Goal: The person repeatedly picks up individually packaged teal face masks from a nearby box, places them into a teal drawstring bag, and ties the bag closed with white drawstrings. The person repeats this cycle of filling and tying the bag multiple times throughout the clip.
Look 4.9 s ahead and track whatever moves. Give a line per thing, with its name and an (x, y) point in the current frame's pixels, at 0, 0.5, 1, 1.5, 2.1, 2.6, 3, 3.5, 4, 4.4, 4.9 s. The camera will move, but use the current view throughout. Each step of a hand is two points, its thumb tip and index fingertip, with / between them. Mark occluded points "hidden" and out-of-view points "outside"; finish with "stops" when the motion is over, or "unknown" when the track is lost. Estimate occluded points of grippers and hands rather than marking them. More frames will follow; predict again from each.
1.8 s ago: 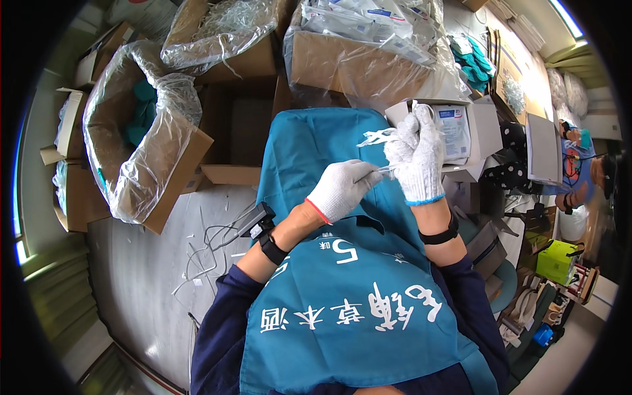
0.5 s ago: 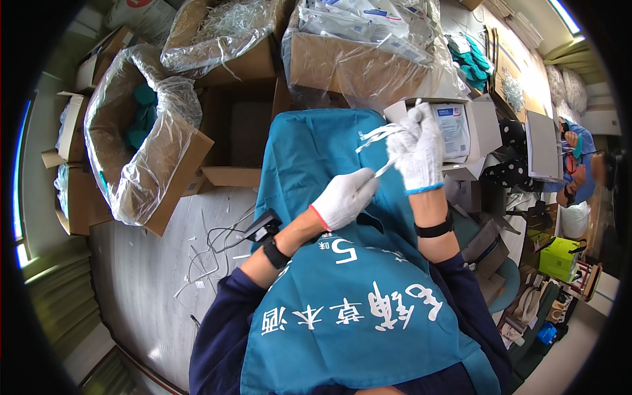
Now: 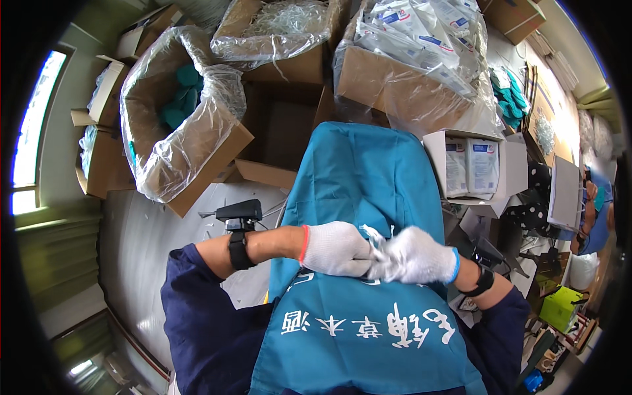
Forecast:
bunch of white elastic straps: (376, 247) (389, 236) (402, 182) (398, 173) (384, 168) (293, 17) hidden hidden hidden hidden hidden
left hand: (365, 269)/(359, 266) (252, 137)/(255, 138) (368, 173)/(371, 134) (376, 171)/(381, 177) (377, 181)/(378, 164) (295, 18)/(299, 19) (278, 48)/(278, 50) (292, 153)/(288, 130) (300, 161)/(297, 139) (298, 161)/(296, 141) (337, 146)/(332, 132)
right hand: (374, 278)/(380, 273) (391, 249)/(394, 263) (422, 171)/(414, 180) (418, 169)/(410, 177) (385, 176)/(371, 169) (402, 193)/(390, 195) (400, 195)/(387, 199) (472, 160)/(494, 155) (471, 161)/(486, 160) (467, 151)/(484, 152) (514, 169)/(511, 160)

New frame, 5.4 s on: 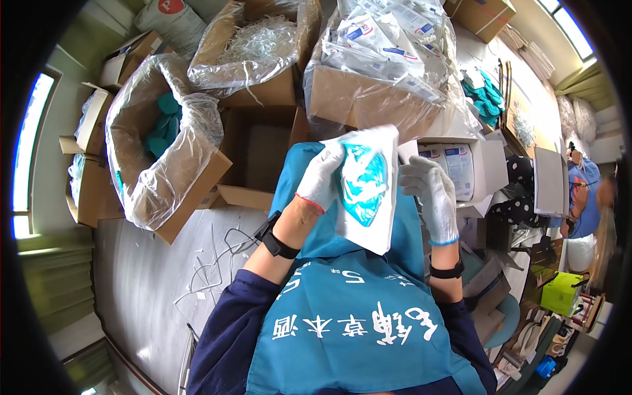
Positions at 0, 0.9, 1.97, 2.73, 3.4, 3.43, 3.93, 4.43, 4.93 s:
white and blue mask packet: (366, 188) (350, 214) (345, 231) (324, 218) (331, 229) (330, 231) (363, 207) (365, 193) (355, 190)
teal folded face mask: (362, 184) hidden hidden hidden hidden hidden (362, 211) (359, 176) (338, 194)
left hand: (343, 147)/(358, 147) (316, 170)/(321, 174) (350, 205)/(346, 207) (360, 265)/(370, 262) (347, 200)/(341, 200) (345, 201)/(339, 202) (355, 222)/(349, 220) (326, 179)/(328, 183) (342, 188)/(341, 178)
right hand: (434, 168)/(413, 163) (373, 183)/(373, 184) (354, 194)/(358, 195) (341, 186)/(349, 192) (350, 189)/(357, 190) (348, 188)/(355, 190) (355, 180)/(356, 185) (360, 219)/(354, 197) (356, 218)/(353, 207)

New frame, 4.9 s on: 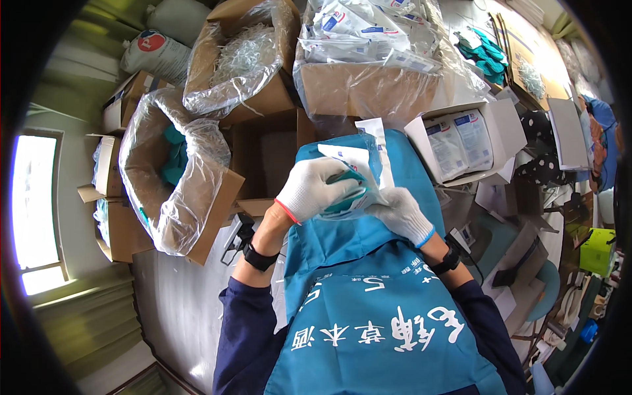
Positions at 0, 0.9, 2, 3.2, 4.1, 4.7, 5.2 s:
white and blue mask packet: (363, 183) (372, 187) (358, 29) (389, 38) stops
teal folded face mask: (345, 192) (354, 198) (330, 188) (335, 185) (344, 187) (360, 147) (349, 146)
bunch of white elastic straps: hidden hidden (322, 217) (324, 216) (357, 165) (370, 191) (361, 181)
left hand: (347, 184)/(344, 174) (351, 199)/(353, 185) (310, 189)/(316, 191) (320, 189)/(328, 185) (305, 152)/(331, 164) (356, 156)/(353, 149) (333, 149)/(339, 154)
right hand: (371, 210)/(367, 200) (379, 205)/(374, 199) (365, 41)/(371, 42) (353, 165)/(355, 152) (359, 203)/(356, 185) (379, 157)/(370, 156) (376, 170)/(375, 166)

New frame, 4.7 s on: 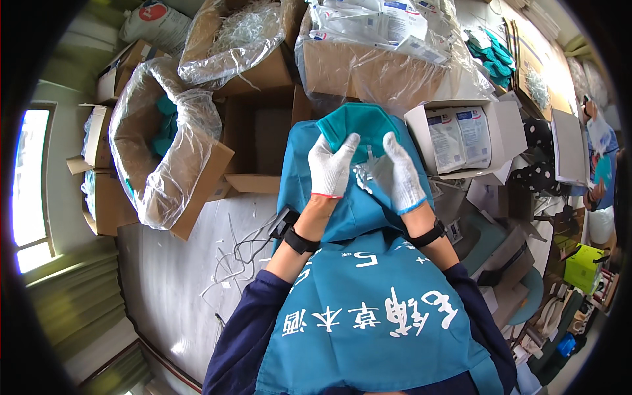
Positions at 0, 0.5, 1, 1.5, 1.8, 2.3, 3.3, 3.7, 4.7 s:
teal folded face mask: (357, 127) (345, 126) (333, 129) (313, 178) (325, 158) (321, 133) (340, 193) (220, 165) hidden
bunch of white elastic straps: (363, 174) (355, 163) (358, 165) (338, 216) (354, 218) (362, 153) (342, 116) (370, 143) (381, 153)
left hand: (353, 136)/(350, 129) (328, 127)/(334, 133) (343, 130)/(343, 130) (321, 176)/(327, 177) (318, 155)/(327, 182) (295, 124)/(301, 118) (345, 198)/(346, 202) (210, 175)/(208, 168) (338, 173)/(333, 151)
right hand: (377, 140)/(367, 138) (372, 153)/(370, 148) (380, 107)/(361, 105) (369, 55)/(368, 60) (343, 137)/(327, 134) (349, 127)/(346, 129) (349, 108)/(350, 112) (376, 139)/(376, 135) (403, 128)/(390, 132)

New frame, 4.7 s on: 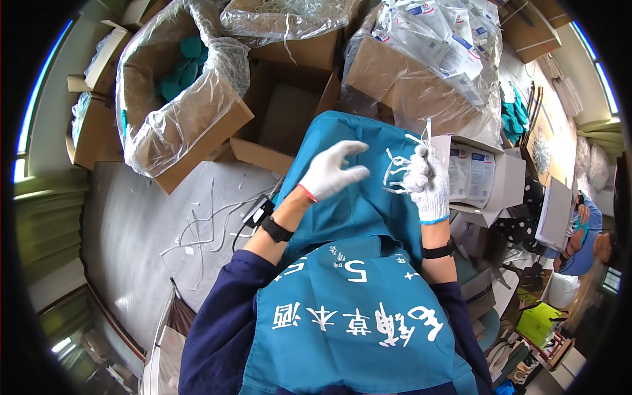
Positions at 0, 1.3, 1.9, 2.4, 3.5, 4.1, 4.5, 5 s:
bunch of white elastic straps: (406, 166) (394, 255) (480, 202) (449, 174) (389, 266) (413, 170) (379, 155) (319, 108)
left hand: (365, 172)/(363, 148) (372, 277)/(369, 273) (348, 135)/(349, 138) (438, 190)/(427, 211) (365, 270)/(341, 266) (263, 93)/(264, 109) (383, 175)/(376, 150) (328, 113)/(333, 117)
right hand: (433, 150)/(422, 150) (385, 290)/(402, 278) (504, 172)/(498, 196) (469, 138)/(468, 158) (391, 288)/(412, 283) (421, 167)/(407, 173) (389, 151)/(377, 148) (398, 205)/(378, 206)

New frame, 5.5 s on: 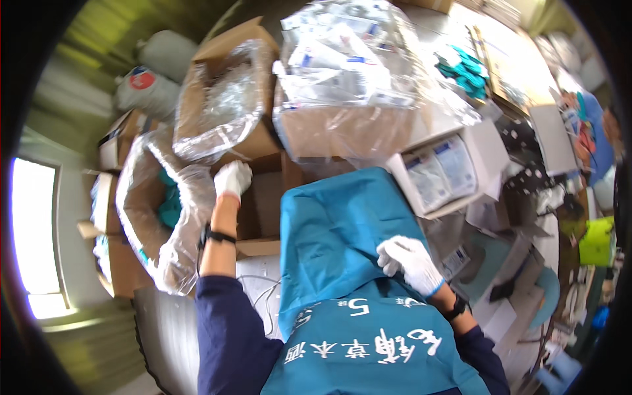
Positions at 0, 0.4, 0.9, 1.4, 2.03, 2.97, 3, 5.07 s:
white and blue mask packet: (428, 180) (428, 180) (428, 180) (426, 182) (444, 177) (356, 266) (358, 268) hidden
left hand: (246, 165)/(244, 169) (282, 213)/(287, 213) (283, 213)/(287, 212) (283, 213)/(287, 212) (299, 211)/(303, 210) (371, 236)/(365, 239) (372, 237)/(365, 240) (282, 205)/(285, 206)
right hand: (394, 243)/(386, 251) (435, 173)/(447, 166) (421, 179)/(438, 170) (432, 175)/(441, 169) (468, 163)/(465, 159) (372, 227)/(376, 226) (374, 228)/(379, 227) (375, 38)/(401, 30)

